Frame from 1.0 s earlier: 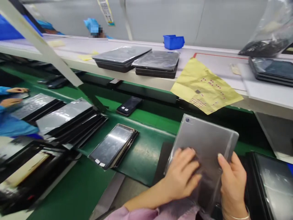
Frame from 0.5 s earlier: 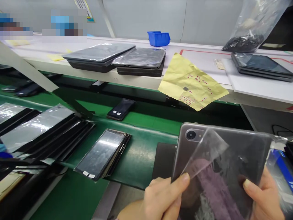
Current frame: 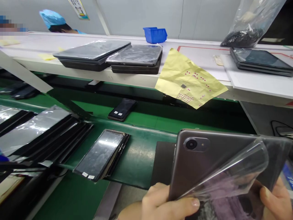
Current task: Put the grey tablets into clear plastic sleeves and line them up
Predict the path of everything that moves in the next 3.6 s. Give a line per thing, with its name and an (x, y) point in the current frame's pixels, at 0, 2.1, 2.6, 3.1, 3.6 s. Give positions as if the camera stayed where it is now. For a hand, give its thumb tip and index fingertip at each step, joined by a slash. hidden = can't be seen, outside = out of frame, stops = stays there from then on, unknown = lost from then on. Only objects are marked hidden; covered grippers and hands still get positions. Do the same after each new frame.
grey tablet in clear film: (227, 180) (173, 160) (173, 163) (173, 161) (174, 158)
grey tablet with two white labels: (122, 109) hidden (140, 158) (138, 157) (168, 159)
right hand: (255, 182)/(261, 164) (175, 156)/(178, 149) (177, 157)/(180, 150) (175, 158)/(177, 149) (170, 155)/(174, 149)

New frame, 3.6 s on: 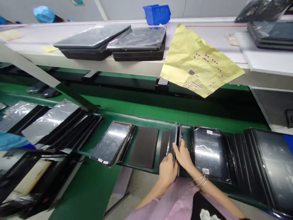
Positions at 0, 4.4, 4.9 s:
grey tablet in clear film: (180, 147) (191, 161) (198, 178)
grey tablet with two white labels: (174, 147) (199, 149) (204, 156)
left hand: (174, 159)/(174, 160) (184, 158)/(189, 153) (154, 153)/(154, 148)

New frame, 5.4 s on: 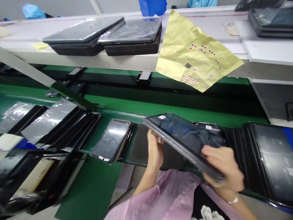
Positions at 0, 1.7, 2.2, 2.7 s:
grey tablet in clear film: hidden (168, 146) (159, 141) (174, 133)

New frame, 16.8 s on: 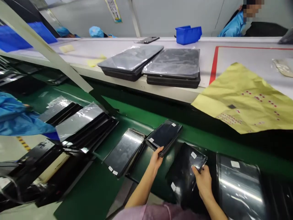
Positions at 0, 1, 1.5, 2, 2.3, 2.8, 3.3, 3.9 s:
grey tablet with holographic sticker: (186, 174) (186, 178) (240, 195) (220, 181) outside outside outside (199, 179)
grey tablet in clear film: (164, 136) (167, 169) (167, 169) (167, 169) (167, 169) (167, 169) (167, 169) (162, 158)
left hand: (161, 144)/(162, 145) (179, 181)/(178, 164) unknown
right hand: (194, 165)/(197, 167) (203, 169)/(203, 160) outside/(287, 201) (264, 211)/(241, 194) outside/(268, 210) unknown

